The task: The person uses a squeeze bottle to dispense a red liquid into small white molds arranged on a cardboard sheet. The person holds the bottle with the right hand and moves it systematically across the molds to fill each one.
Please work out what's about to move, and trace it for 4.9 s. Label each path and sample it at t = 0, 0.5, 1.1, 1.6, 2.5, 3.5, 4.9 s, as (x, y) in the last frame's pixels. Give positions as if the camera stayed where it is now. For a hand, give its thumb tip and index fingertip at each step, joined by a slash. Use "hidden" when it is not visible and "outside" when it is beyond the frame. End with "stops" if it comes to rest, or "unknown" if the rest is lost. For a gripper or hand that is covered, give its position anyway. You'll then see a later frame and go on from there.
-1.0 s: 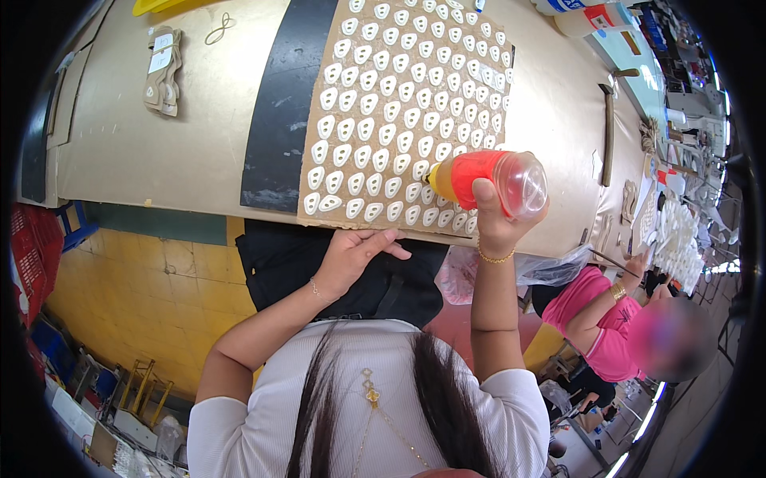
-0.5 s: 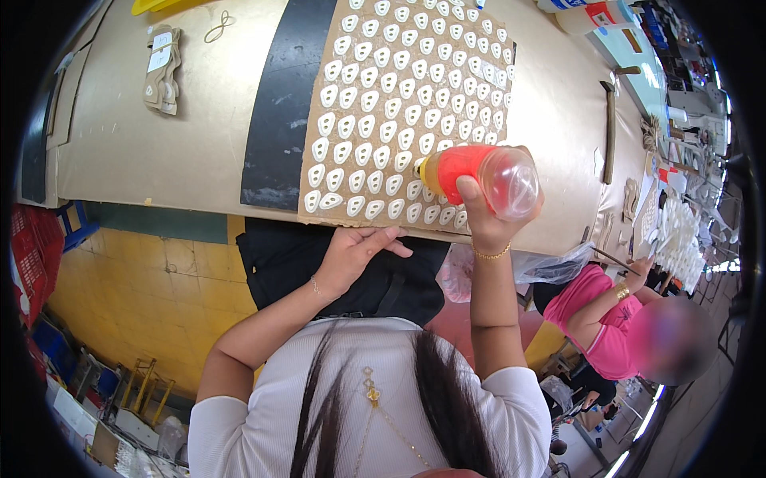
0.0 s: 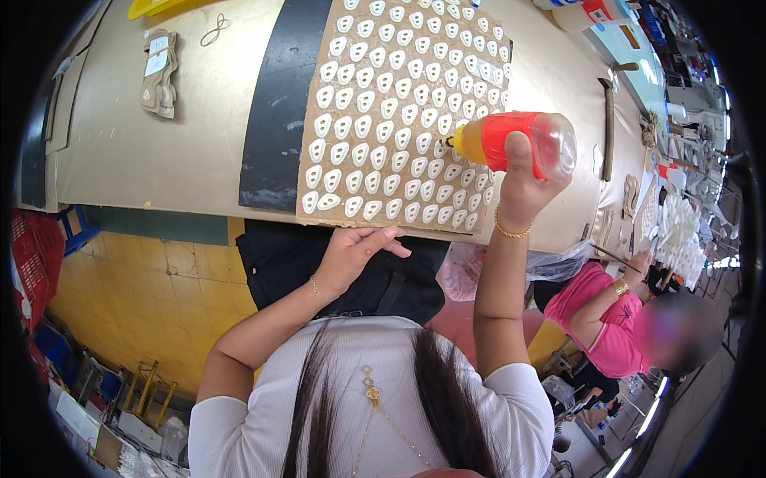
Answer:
red squeeze bottle with yellow cap: (509, 142) (513, 141) (497, 154) (513, 148) (498, 158) (489, 174) (460, 130)
left hand: (392, 230)/(403, 232) (391, 230)/(402, 232) (390, 231)/(401, 231) (391, 231)/(401, 231) (390, 229)/(401, 231) (388, 227)/(401, 232) (378, 243)/(393, 237)
right hand: (504, 132)/(529, 119) (503, 128)/(526, 119) (477, 145)/(507, 134) (503, 136)/(527, 128) (489, 149)/(511, 134) (469, 165)/(498, 155) (423, 150)/(437, 104)

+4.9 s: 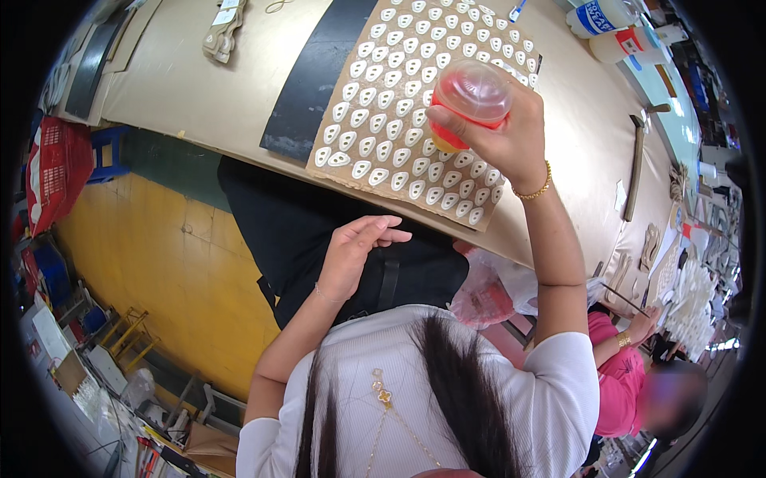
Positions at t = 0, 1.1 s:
red squeeze bottle with yellow cap: (469, 105) (689, 190)
right hand: (431, 116)/(452, 82) (717, 217)/(694, 160)

